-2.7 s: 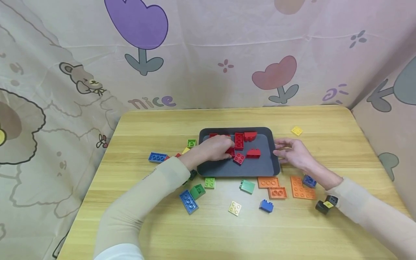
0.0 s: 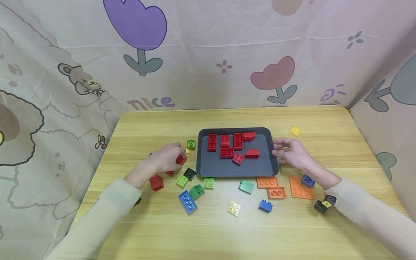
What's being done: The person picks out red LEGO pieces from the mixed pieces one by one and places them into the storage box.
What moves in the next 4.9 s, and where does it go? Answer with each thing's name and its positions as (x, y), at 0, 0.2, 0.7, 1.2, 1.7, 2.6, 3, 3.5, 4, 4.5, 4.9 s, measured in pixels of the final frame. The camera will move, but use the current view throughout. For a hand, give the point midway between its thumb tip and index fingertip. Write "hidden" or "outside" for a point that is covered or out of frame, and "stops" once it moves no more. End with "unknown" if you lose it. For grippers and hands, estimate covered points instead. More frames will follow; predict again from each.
red six-stud LEGO brick: (181, 160) (181, 160) (181, 160) (182, 158) (185, 152) (203, 153) (210, 154) (213, 154) stops
left hand: (178, 165) (178, 165) (179, 167) (180, 165) (184, 157) (204, 157) (211, 158) stops

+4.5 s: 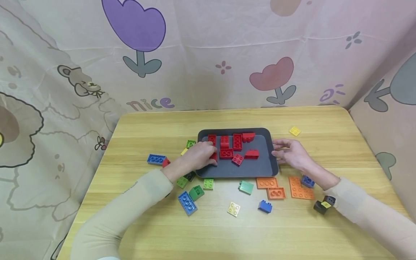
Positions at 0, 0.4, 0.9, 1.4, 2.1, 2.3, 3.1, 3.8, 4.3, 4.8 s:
long red LEGO brick: (166, 162) (166, 162) (166, 162) (166, 162) (166, 162) (166, 162) (168, 168) (170, 167) (172, 164) (175, 155)
left hand: (213, 161) (212, 161) (210, 156) (197, 154) (169, 152) (165, 155) (164, 167) (166, 166) (168, 165) (173, 157)

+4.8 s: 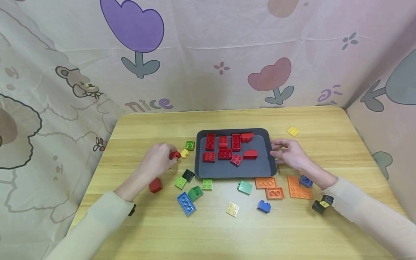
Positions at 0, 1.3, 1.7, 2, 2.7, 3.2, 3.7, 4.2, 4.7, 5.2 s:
long red LEGO brick: (174, 155) (204, 159) (211, 163) (213, 166) (212, 166) (211, 165) (207, 166) stops
left hand: (171, 158) (204, 162) (210, 166) (211, 168) (209, 167) (209, 167) (204, 165) (182, 165) (161, 175) (155, 187)

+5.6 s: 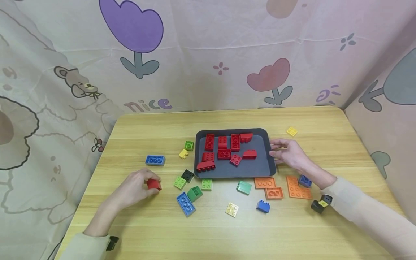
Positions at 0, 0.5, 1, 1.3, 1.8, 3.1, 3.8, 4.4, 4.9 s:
red curved LEGO brick: (154, 185) (154, 183) (154, 177) (156, 174) (166, 169) (204, 168) (219, 168) (225, 168) (224, 170)
left hand: (153, 189) (154, 187) (153, 183) (155, 178) (163, 172) (206, 172) (221, 173) (226, 172) (225, 174)

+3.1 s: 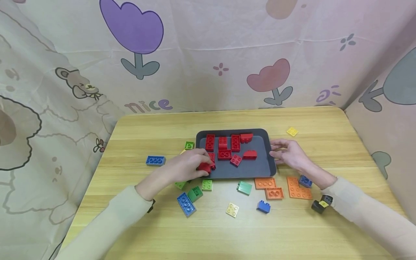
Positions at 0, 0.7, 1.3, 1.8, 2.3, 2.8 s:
red curved LEGO brick: (203, 168) (220, 169) (225, 169) stops
left hand: (206, 173) (221, 173) (226, 173) stops

